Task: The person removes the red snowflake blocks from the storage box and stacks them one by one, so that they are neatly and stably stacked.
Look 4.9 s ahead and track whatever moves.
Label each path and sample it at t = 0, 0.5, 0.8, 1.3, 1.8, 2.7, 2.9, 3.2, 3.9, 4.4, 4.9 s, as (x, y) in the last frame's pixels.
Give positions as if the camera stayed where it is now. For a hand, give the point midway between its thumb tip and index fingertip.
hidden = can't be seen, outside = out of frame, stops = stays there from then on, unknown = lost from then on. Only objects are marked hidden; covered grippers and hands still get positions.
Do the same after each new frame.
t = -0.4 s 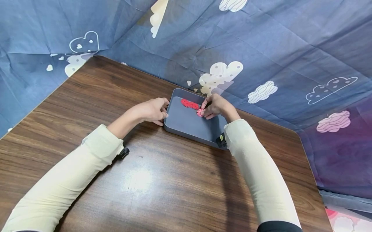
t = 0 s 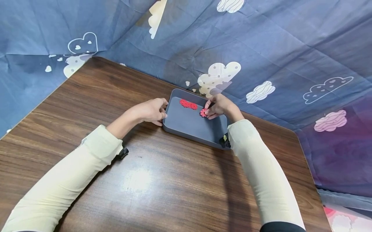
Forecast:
red snowflake block: (204, 113) (213, 112) (221, 112) (234, 114) (244, 119) (244, 128) stops
right hand: (211, 112) (220, 112) (228, 112) (241, 113) (252, 118) (253, 129) (252, 129) (252, 126) (252, 123) (236, 109) (212, 108)

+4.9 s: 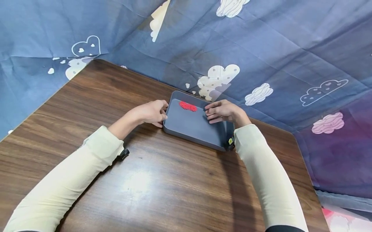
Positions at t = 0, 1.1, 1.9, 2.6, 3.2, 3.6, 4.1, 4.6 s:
red snowflake block: (194, 108) (196, 115) (209, 114) (225, 115) (238, 118) (244, 124) (242, 127) (241, 129)
right hand: (212, 110) (203, 115) (217, 113) (233, 114) (246, 118) (251, 123) (250, 127) (250, 128)

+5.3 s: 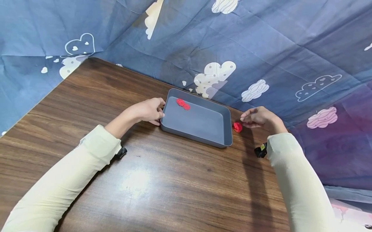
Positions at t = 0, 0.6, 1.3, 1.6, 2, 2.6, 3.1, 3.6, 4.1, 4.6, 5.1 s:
red snowflake block: (187, 107) (187, 107) (187, 107) (187, 107) (186, 110) (190, 110) (193, 108) (203, 108) (214, 108) (227, 109) (239, 114)
right hand: (246, 120) (227, 110) (202, 109) (194, 108) (193, 111) (196, 110) (201, 107) (210, 106) (222, 107) (235, 109) (246, 114)

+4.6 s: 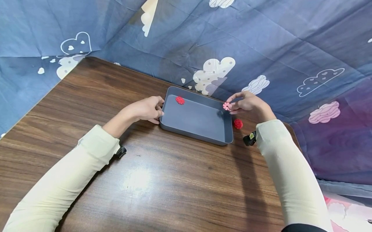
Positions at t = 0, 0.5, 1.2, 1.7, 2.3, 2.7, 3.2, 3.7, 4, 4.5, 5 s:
red snowflake block: (227, 106) (239, 111) (240, 120) (239, 122) stops
red snowflake block: (180, 100) (180, 100) (180, 100) (180, 100) (180, 100) (180, 100) (180, 100) (180, 100) (180, 100) (182, 106) (183, 107)
right hand: (235, 106) (246, 111) (248, 119) (248, 121) (248, 116) (241, 108) (221, 107) (200, 103) (190, 101) (189, 106) (191, 107)

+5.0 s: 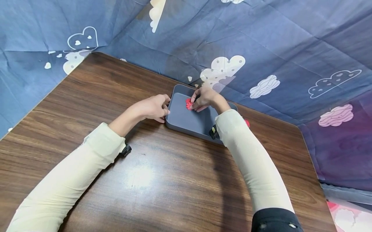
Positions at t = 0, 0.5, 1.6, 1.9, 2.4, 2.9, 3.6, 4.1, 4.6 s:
red snowflake block: (189, 106) (192, 105) (211, 105) (220, 105) (232, 108) (245, 116) (247, 123) stops
right hand: (198, 106) (199, 104) (218, 105) (227, 105) (240, 108) (253, 115) (256, 122) (257, 120) (248, 111)

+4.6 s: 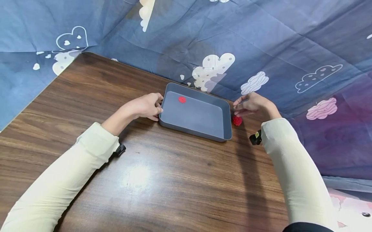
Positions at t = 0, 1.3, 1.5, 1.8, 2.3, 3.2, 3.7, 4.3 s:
red snowflake block: (182, 100) (182, 100) (179, 102) (180, 104) (181, 103) (200, 100) (217, 101) (238, 112)
right hand: (240, 107) (191, 102) (187, 102) (188, 105) (189, 103) (207, 99) (226, 100) (245, 111)

